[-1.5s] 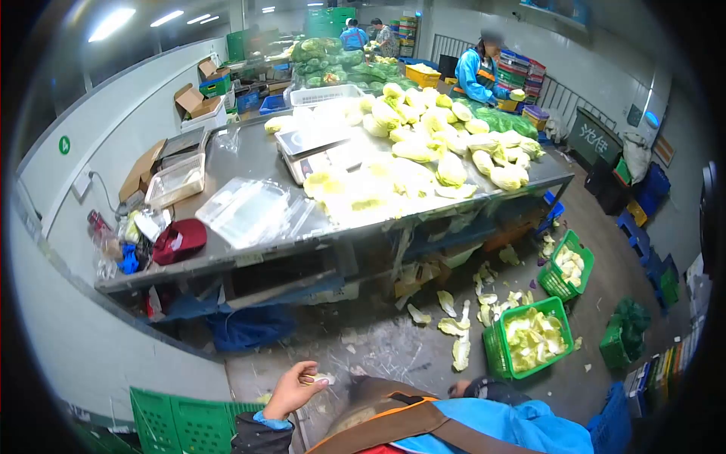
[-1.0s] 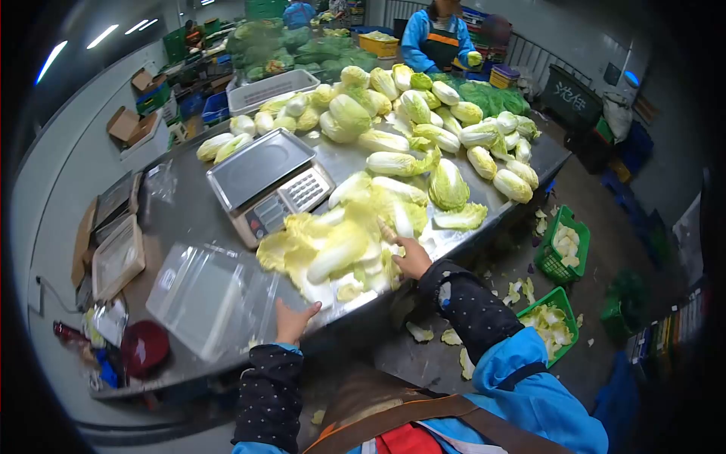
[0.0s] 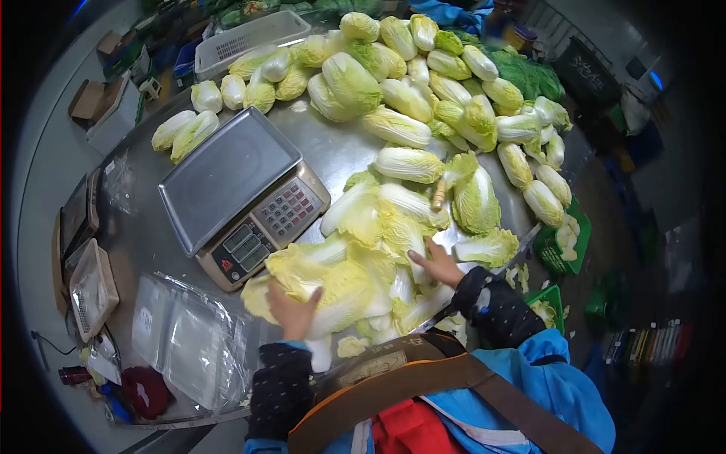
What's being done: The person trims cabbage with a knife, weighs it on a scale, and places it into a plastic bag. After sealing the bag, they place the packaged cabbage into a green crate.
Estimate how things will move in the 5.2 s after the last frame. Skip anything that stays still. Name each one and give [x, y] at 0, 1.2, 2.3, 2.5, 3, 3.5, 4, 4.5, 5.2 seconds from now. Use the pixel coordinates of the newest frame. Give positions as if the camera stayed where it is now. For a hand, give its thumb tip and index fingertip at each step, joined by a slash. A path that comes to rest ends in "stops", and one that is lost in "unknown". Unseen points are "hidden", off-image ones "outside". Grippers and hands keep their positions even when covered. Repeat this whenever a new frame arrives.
large pile of loose cabbage leaves: [340, 284] [593, 324] [540, 323] [540, 323] [540, 323] [540, 323] [540, 323] [540, 323] hidden
small bunch of loose cabbage leaves: [380, 204] [380, 204] [380, 204] [375, 208] [367, 218] [331, 221] [338, 225] [486, 262] [571, 319]
left hand: [319, 292]/[272, 276] [620, 366]/[635, 334] [388, 309]/[356, 277] [363, 250]/[330, 206] [370, 236]/[362, 201] [324, 234]/[308, 222] [342, 241]/[328, 222] [508, 285]/[509, 270] [545, 326]/[543, 319]
right hand: [409, 253]/[421, 240] [612, 365]/[623, 349] [497, 318]/[497, 297] [431, 305]/[421, 286] [402, 235]/[405, 218] [400, 219]/[401, 204] [377, 251]/[375, 228] [501, 320]/[479, 290] [561, 343]/[571, 337]

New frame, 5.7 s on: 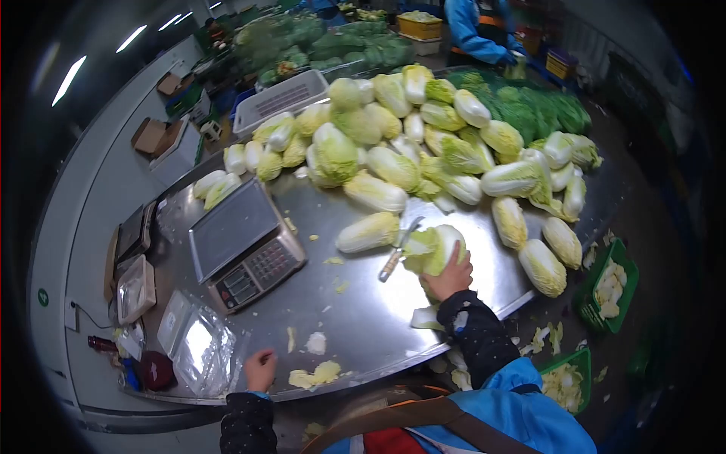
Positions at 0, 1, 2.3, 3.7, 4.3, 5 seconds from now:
curved knife with wooden handle: [398, 252] [398, 252] [265, 352] [345, 327] stops
pale napa cabbage: [369, 233] [284, 238] [256, 356] [259, 346] [250, 229] [256, 230]
clear plastic bag with label: hidden hidden hidden hidden [199, 335] [214, 333]
left hand: [274, 358]/[272, 353] [215, 370]/[212, 364] [267, 366]/[248, 348] [258, 363]/[238, 323] [244, 364]/[226, 353] [275, 368]/[254, 355]
right hand: [423, 276]/[460, 243] [283, 250]/[278, 229] [282, 347]/[263, 337] [278, 376]/[265, 317] [258, 246]/[247, 217] [247, 235]/[254, 201]

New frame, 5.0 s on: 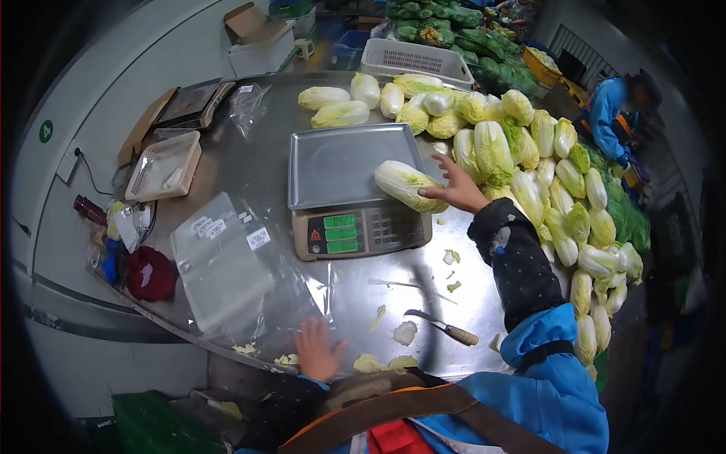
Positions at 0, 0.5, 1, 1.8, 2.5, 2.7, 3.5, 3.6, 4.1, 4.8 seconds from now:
pale napa cabbage: [410, 186] [410, 186] [410, 186] [410, 186] [408, 224] [409, 302] [377, 347] [377, 349] [368, 342] [352, 374]
clear plastic bag with label: [272, 272] [274, 272] [273, 273] [284, 281] [277, 280] [298, 294] [347, 339] [345, 334] [369, 360] [348, 391]
left hand: [340, 342]/[317, 319] [299, 332]/[294, 322] [293, 333]/[293, 321] [288, 337]/[293, 334] [286, 327]/[290, 308] [319, 343]/[322, 312] [408, 404]/[434, 374] [387, 395]/[407, 366] [357, 420]/[357, 418] [330, 453]/[328, 437]
right hand: [421, 192]/[434, 158] [440, 162]/[441, 161] [421, 171]/[426, 158] [467, 184]/[478, 172] [444, 240]/[417, 225] [449, 329]/[418, 301] [395, 383]/[393, 355] [389, 384]/[391, 352] [352, 367]/[380, 346] outside/[330, 450]

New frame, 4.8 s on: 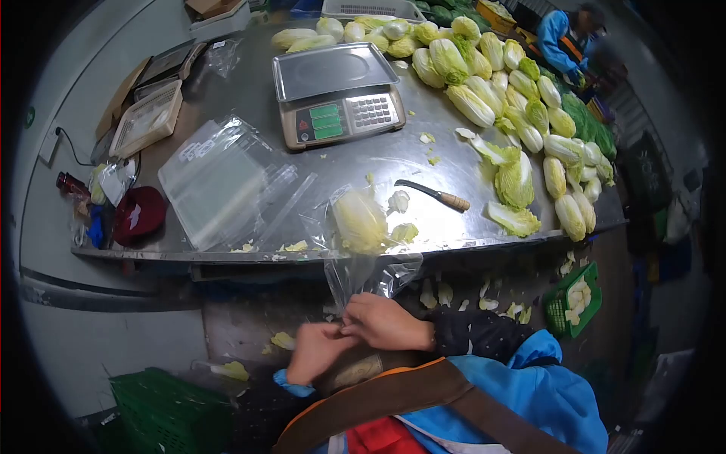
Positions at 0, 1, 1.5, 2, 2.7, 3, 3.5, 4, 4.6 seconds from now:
pale napa cabbage: [360, 220] [352, 253] [335, 215] [296, 231] [198, 344] [170, 409] [165, 420] [165, 413] [165, 413]
clear plastic bag with label: [360, 233] [351, 255] [329, 220] [297, 230] [199, 338] [169, 408] [167, 423] [167, 417] [167, 417]
green folding crate: [170, 413] [170, 413] [170, 413] [170, 413] [179, 432] [161, 438] [165, 444] [188, 434] [172, 434]
left hand: [354, 331]/[348, 308] [320, 242]/[323, 260] [326, 216]/[331, 204] [222, 290]/[239, 283] [164, 447]/[159, 444] unknown
right hand: [349, 329]/[354, 321] [377, 227]/[384, 234] [347, 175]/[342, 174] [284, 218]/[274, 233] [157, 363]/[170, 383] [131, 419]/[144, 429] [135, 436]/[148, 434] [176, 453]/[171, 447] [131, 420]/[129, 419]

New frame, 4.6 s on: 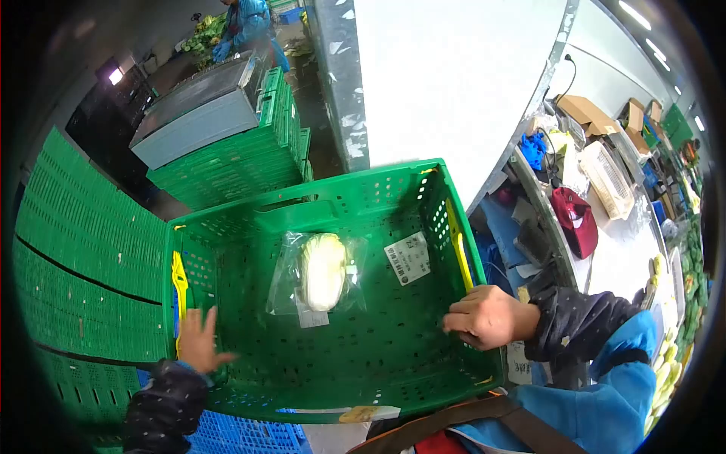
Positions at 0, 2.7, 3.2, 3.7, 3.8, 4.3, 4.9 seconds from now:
stack of clear plastic bags: [606, 294] [606, 294] [606, 294] [606, 294] [603, 289] [598, 286] [607, 326]

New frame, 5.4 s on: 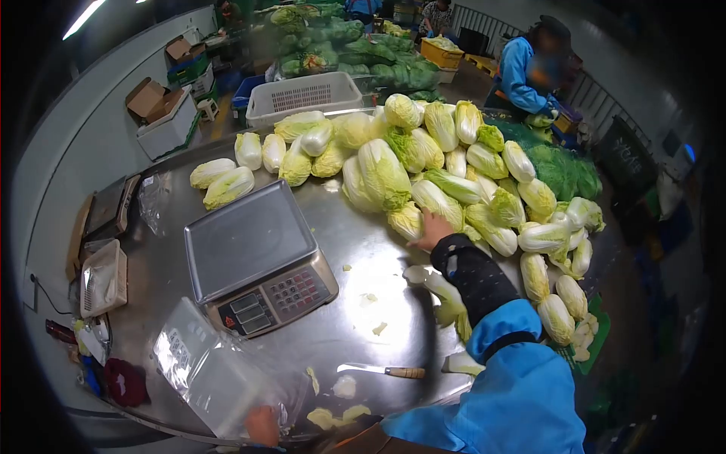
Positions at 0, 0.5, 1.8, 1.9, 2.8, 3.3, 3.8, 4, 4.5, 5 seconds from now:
pale napa cabbage: [408, 222] [382, 290] [291, 242] [291, 242] [335, 426] [294, 415] [295, 423] [286, 426] [312, 420] [329, 419]
clear plastic bag with label: hidden [240, 385] [228, 398] [227, 396] [240, 383] [240, 447] [259, 433] [256, 440] [312, 425] [327, 441]
left hand: [273, 418]/[267, 409] [243, 409]/[237, 400] [254, 438]/[245, 419] [252, 442]/[243, 421] [283, 426]/[270, 403] outside/[344, 452] outside outside outside outside
right hand: [414, 243]/[427, 211] [390, 294]/[381, 289] [294, 222]/[299, 188] [312, 205]/[322, 188] [369, 427]/[346, 413] [321, 437]/[319, 404] [321, 452]/[324, 417] [320, 451]/[320, 419] [330, 449]/[328, 426] [326, 439]/[334, 420]

